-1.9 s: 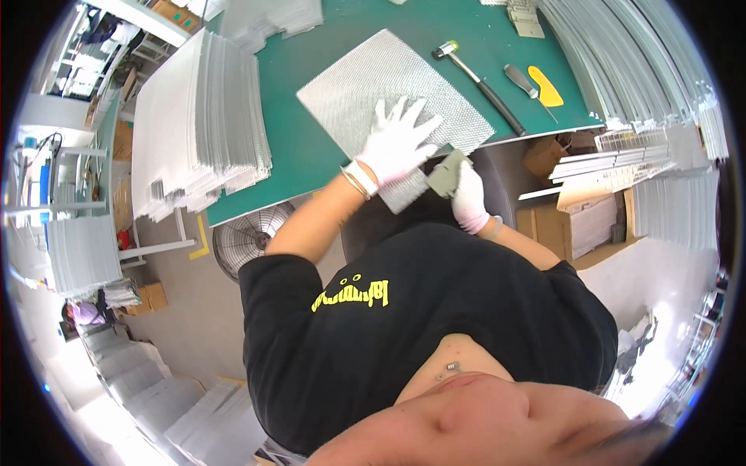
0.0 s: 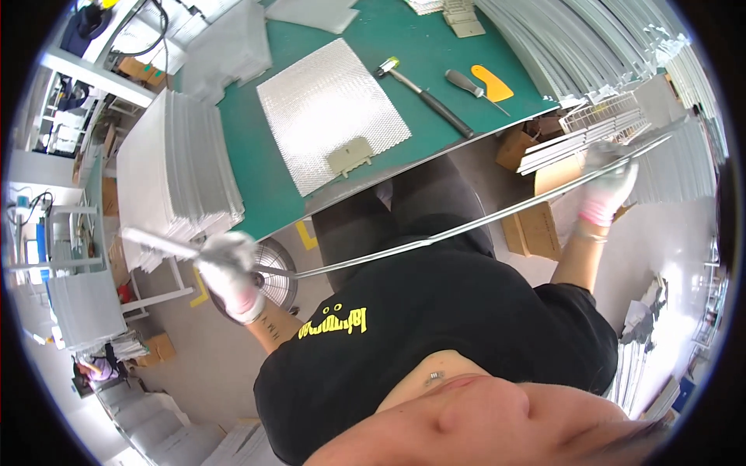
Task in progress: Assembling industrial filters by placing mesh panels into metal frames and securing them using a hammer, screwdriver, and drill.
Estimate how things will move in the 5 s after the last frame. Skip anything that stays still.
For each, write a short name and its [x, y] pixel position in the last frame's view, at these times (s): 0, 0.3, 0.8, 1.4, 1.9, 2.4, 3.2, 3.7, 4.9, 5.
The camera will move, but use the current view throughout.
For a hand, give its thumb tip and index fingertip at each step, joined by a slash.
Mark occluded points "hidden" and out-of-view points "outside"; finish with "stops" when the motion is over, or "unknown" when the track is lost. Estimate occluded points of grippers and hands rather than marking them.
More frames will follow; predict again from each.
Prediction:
silver mesh filter panel: [331, 112] [331, 112] [331, 112] [334, 129] [304, 109] [304, 104] [314, 109] [308, 100] outside outside
gray plastic latch: [349, 156] [349, 156] [349, 156] [342, 186] [318, 147] [317, 140] [334, 142] [334, 136] [280, 74] [280, 74]
bendable metal frame strip: [429, 241] [478, 228] [444, 220] [446, 224] [440, 218] [443, 223] [463, 198] [448, 189] [385, 118] [381, 114]
left hand: [195, 259]/[239, 233] [306, 219]/[338, 207] [384, 183]/[403, 170] [390, 166]/[408, 160] [357, 113]/[364, 108] [358, 106]/[365, 98] [379, 125]/[389, 112] [279, 172]/[276, 144] [210, 130]/[200, 127] [213, 124]/[206, 117]
right hand: [631, 155]/[617, 153] [492, 22]/[455, 28] [398, 163]/[392, 157] [408, 178]/[402, 152] [407, 165]/[399, 137] [408, 171]/[401, 142] [374, 100]/[374, 94] [376, 103]/[379, 102] [358, 24]/[385, 38] [352, 28]/[366, 28]

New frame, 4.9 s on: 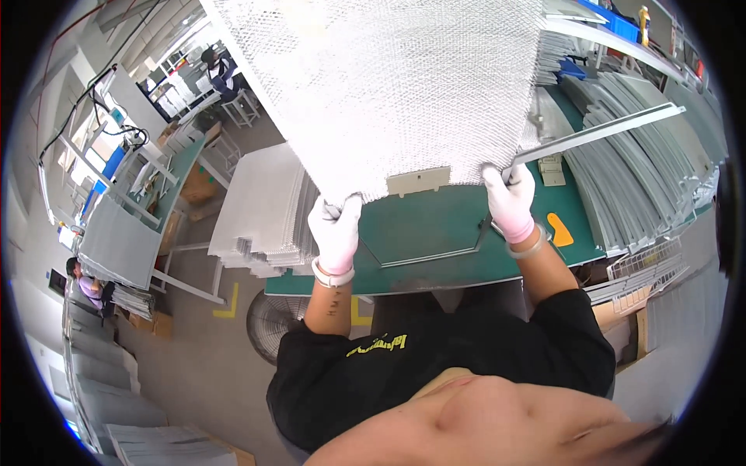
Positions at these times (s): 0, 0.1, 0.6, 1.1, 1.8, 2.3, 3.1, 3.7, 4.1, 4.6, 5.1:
silver mesh filter panel: [396, 82] [390, 82] [394, 113] [397, 136] [411, 184] [411, 192] [449, 316] [424, 206] [410, 192] [424, 226] [419, 201]
gray plastic latch: [418, 181] [416, 179] [417, 199] [421, 208] [426, 245] [425, 247] [433, 256] [426, 245] [420, 236] hidden hidden
bendable metal frame strip: [480, 239] [477, 235] [479, 227] [473, 226] [473, 237] [473, 234] [483, 250] [472, 221] [464, 219] [457, 202] [469, 210]
left hand: [354, 196]/[348, 190] [356, 192]/[352, 184] [347, 192]/[342, 183] [356, 201]/[350, 190] [380, 242]/[377, 232] [376, 239]/[363, 219] [424, 285]/[430, 263] [351, 206]/[341, 197] [344, 184]/[331, 177] [359, 253]/[360, 250] [351, 213]/[350, 205]
right hand: [482, 166]/[495, 181] [476, 166]/[483, 168] [481, 156]/[474, 144] [481, 160]/[479, 149] [470, 215]/[467, 198] [477, 206]/[474, 189] [523, 320]/[529, 312] [447, 247]/[498, 203] [481, 188]/[489, 166] [507, 197]/[515, 180] [492, 175]/[467, 145]

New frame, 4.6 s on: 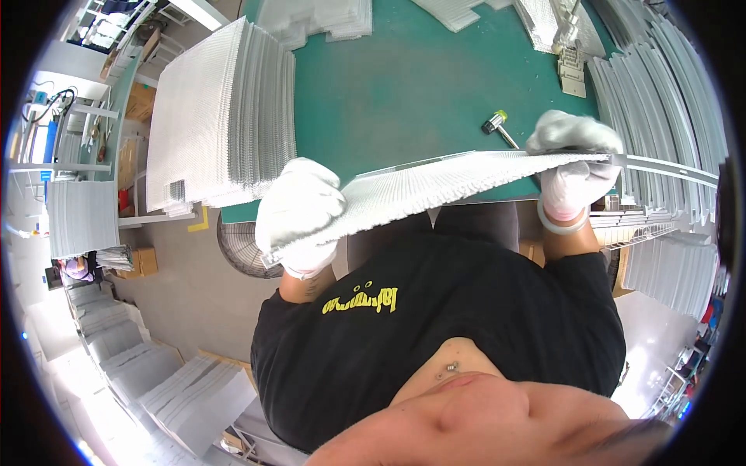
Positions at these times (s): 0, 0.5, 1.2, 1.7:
silver mesh filter panel: [437, 186] [427, 129] [439, 245] [441, 254]
bendable metal frame strip: [501, 153] [511, 158] [503, 182] [509, 180]
left hand: [326, 227]/[327, 216] [308, 141]/[305, 130] [361, 336]/[380, 318] [429, 155]/[433, 143]
right hand: [576, 160]/[584, 127] [553, 107]/[527, 50] [507, 325]/[473, 327] [512, 333]/[478, 343]

